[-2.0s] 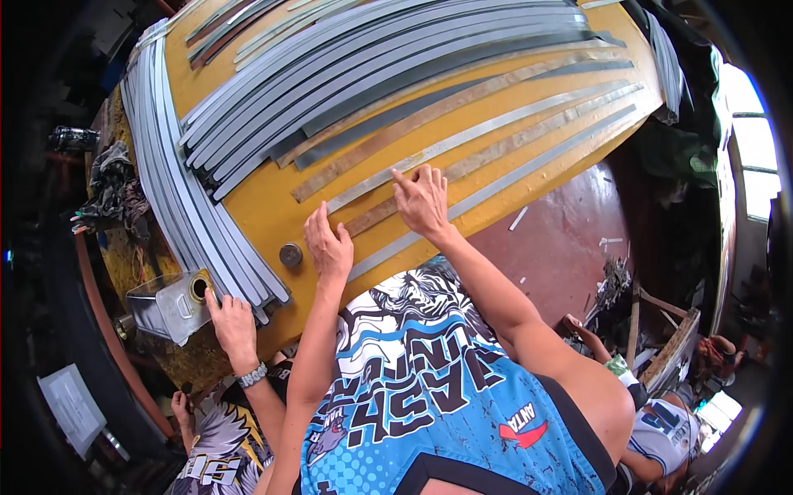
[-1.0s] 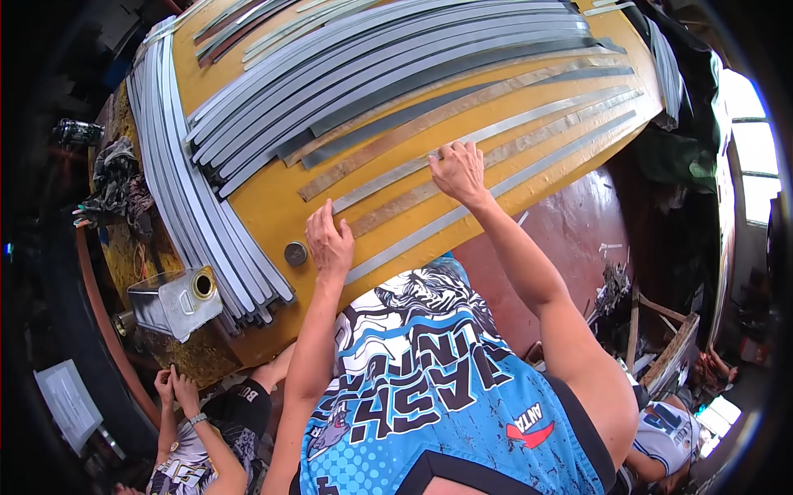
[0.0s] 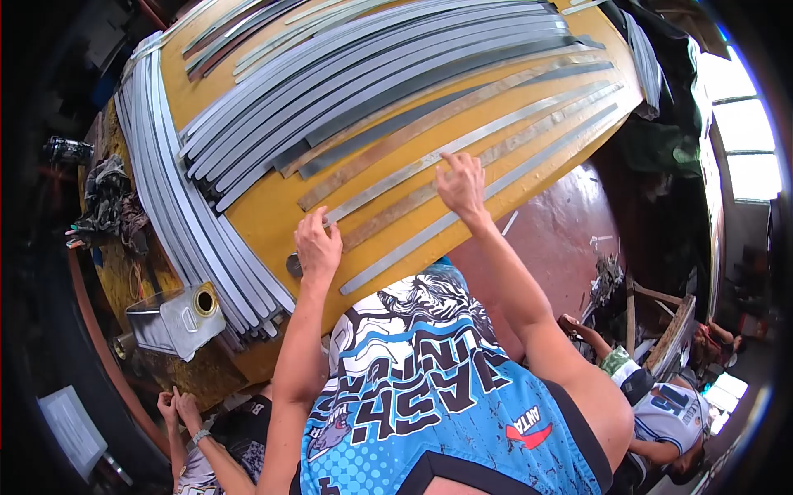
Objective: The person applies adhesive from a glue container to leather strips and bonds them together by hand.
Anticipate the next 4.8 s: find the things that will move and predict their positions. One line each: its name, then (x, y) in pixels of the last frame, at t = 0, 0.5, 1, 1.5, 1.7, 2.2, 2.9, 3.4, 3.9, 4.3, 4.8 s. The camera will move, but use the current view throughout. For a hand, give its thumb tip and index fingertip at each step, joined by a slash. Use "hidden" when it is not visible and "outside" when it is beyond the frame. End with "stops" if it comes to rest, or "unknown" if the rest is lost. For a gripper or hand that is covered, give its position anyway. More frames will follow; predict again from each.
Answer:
right hand: (435, 170)/(441, 156) (402, 189)/(416, 164) (392, 193)/(402, 172) (408, 181)/(420, 157) (406, 185)/(417, 161) (391, 195)/(397, 174) (386, 197)/(397, 173) (382, 203)/(391, 179) (387, 204)/(392, 180) (391, 196)/(400, 172) (411, 180)/(425, 157)

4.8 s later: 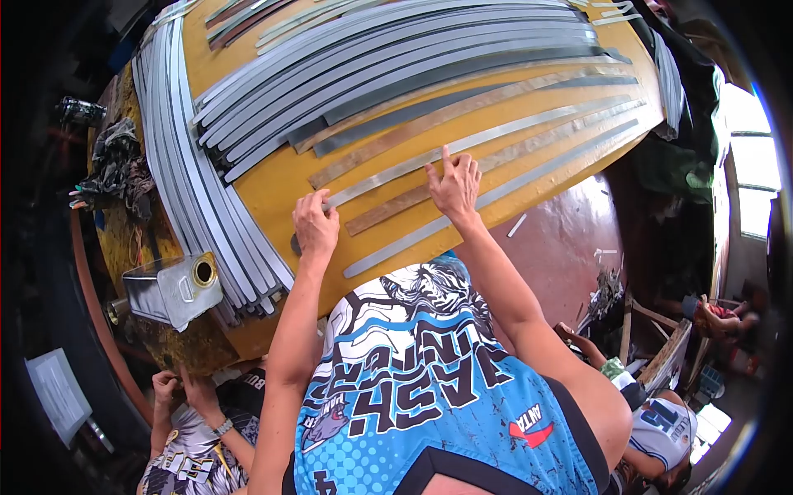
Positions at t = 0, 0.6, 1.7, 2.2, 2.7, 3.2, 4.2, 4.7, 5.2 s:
left hand: (331, 210)/(327, 194) (380, 163)/(386, 147) (496, 160)/(480, 131) (491, 150)/(475, 132) (475, 142)/(458, 114) (331, 323)/(312, 319) (347, 306)/(339, 301) (344, 285)/(345, 273) (335, 290)/(344, 273)
right hand: (427, 169)/(444, 148) (434, 166)/(448, 146) (414, 186)/(424, 157) (396, 223)/(392, 188) (327, 253)/(304, 239) (226, 270)/(208, 271) (283, 341)/(257, 337) (368, 296)/(371, 256) (359, 297)/(366, 258)

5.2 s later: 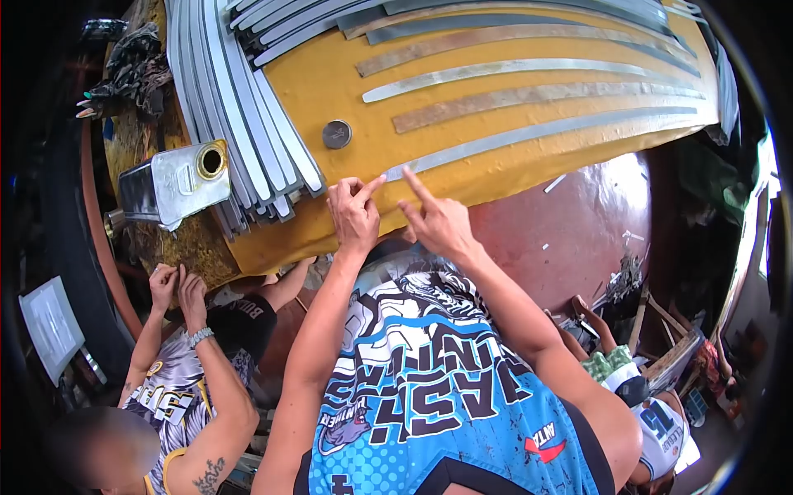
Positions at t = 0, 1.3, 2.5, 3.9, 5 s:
left hand: (368, 198)/(383, 178) (470, 194)/(460, 158) (473, 197)/(463, 162) (469, 139)/(448, 128) (315, 261)/(302, 255)
right hand: (398, 208)/(413, 163) (387, 226)/(397, 187) (386, 215)/(405, 173) (289, 198)/(268, 180) (232, 170)/(218, 160)

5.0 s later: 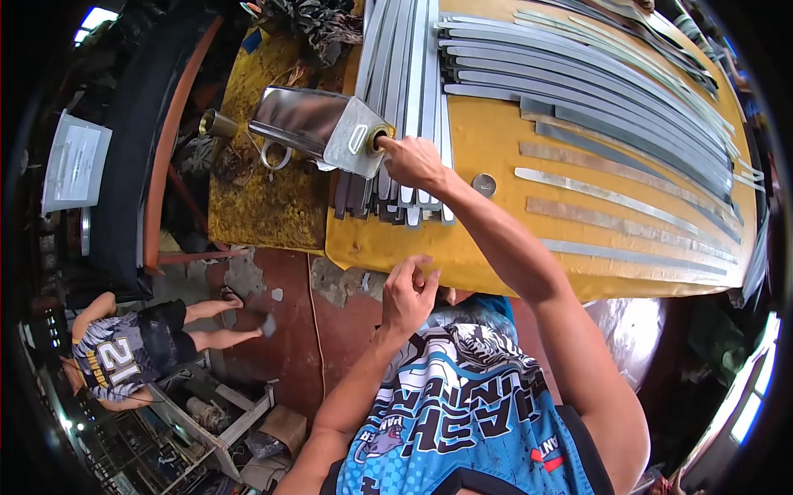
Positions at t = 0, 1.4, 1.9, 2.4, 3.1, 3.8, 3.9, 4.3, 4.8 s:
left hand: (436, 273)/(427, 262) (565, 287)/(573, 257) (557, 282)/(561, 248) (557, 288)/(559, 268) (563, 281)/(557, 274) stops
right hand: (391, 158)/(380, 143) (504, 261)/(525, 238) (492, 257)/(511, 237) (497, 256)/(521, 238) (495, 262)/(515, 239) (492, 260)/(520, 238) (501, 261)/(530, 241) (486, 259)/(512, 240) (504, 251)/(533, 238)

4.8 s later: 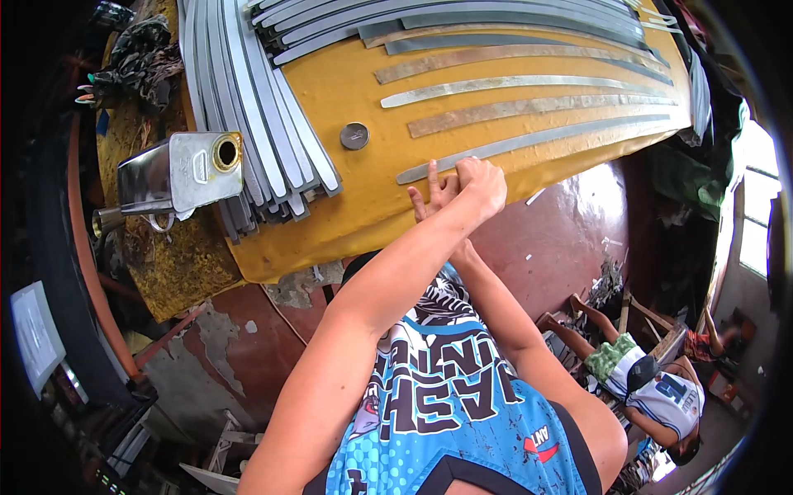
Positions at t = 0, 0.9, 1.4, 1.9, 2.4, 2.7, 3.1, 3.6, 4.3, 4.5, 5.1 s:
round metal can cap: (354, 136) (354, 136) (354, 136) (354, 136) (354, 136) (354, 136) (354, 136) (354, 136) (354, 136) (352, 137) (302, 150)
left hand: (486, 194)/(484, 191) (485, 194)/(486, 193) (487, 196)/(486, 191) (489, 202)/(487, 191) (486, 194)/(485, 193) (485, 193)/(487, 193) (492, 169)/(482, 171) (355, 170)/(347, 173) (264, 223)/(258, 222) (178, 229)/(171, 228) (107, 188)/(103, 190)
right hand: (408, 190)/(434, 162) (405, 200)/(425, 170) (410, 203)/(431, 169) (390, 209)/(402, 177) (417, 189)/(447, 160) (397, 209)/(411, 179) (425, 265)/(417, 246) (429, 163)/(428, 140) (373, 176)/(366, 144) (354, 158)/(352, 115) (291, 156)/(294, 107)

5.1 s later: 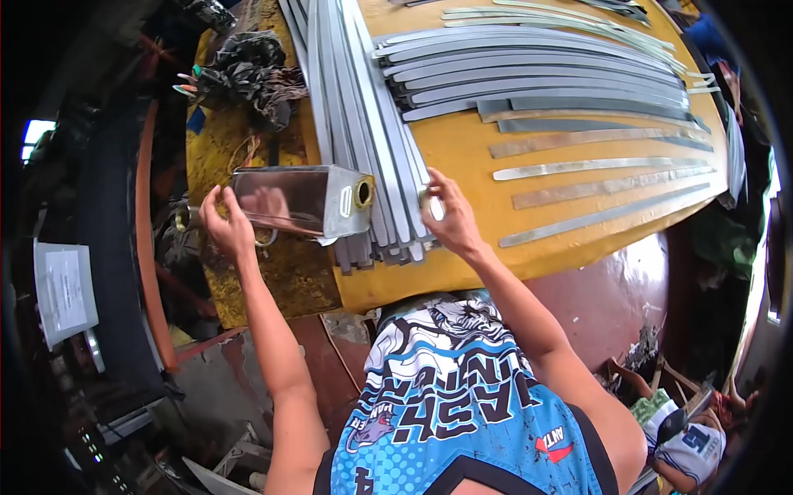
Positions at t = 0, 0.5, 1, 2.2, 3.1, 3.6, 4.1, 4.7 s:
rectangular metal glue can: (301, 202) (300, 201) (305, 203) (179, 150) (183, 165) stops
round metal can cap: (432, 205) (367, 192) (368, 193) (158, 110) (126, 170) hidden hidden hidden
left hand: (226, 189)/(218, 188) (239, 175)/(235, 181) (243, 178)/(242, 189) (175, 157)/(129, 149) (199, 283)/(168, 292) (307, 411)/(293, 419) (295, 393)/(284, 395) (303, 397)/(306, 398)
right hand: (425, 209)/(434, 168) (366, 209)/(368, 160) (366, 210)/(367, 163) (329, 225)/(335, 202) (272, 314)/(264, 288) (284, 335)/(272, 304) (293, 339)/(275, 315) (288, 320)/(295, 295)

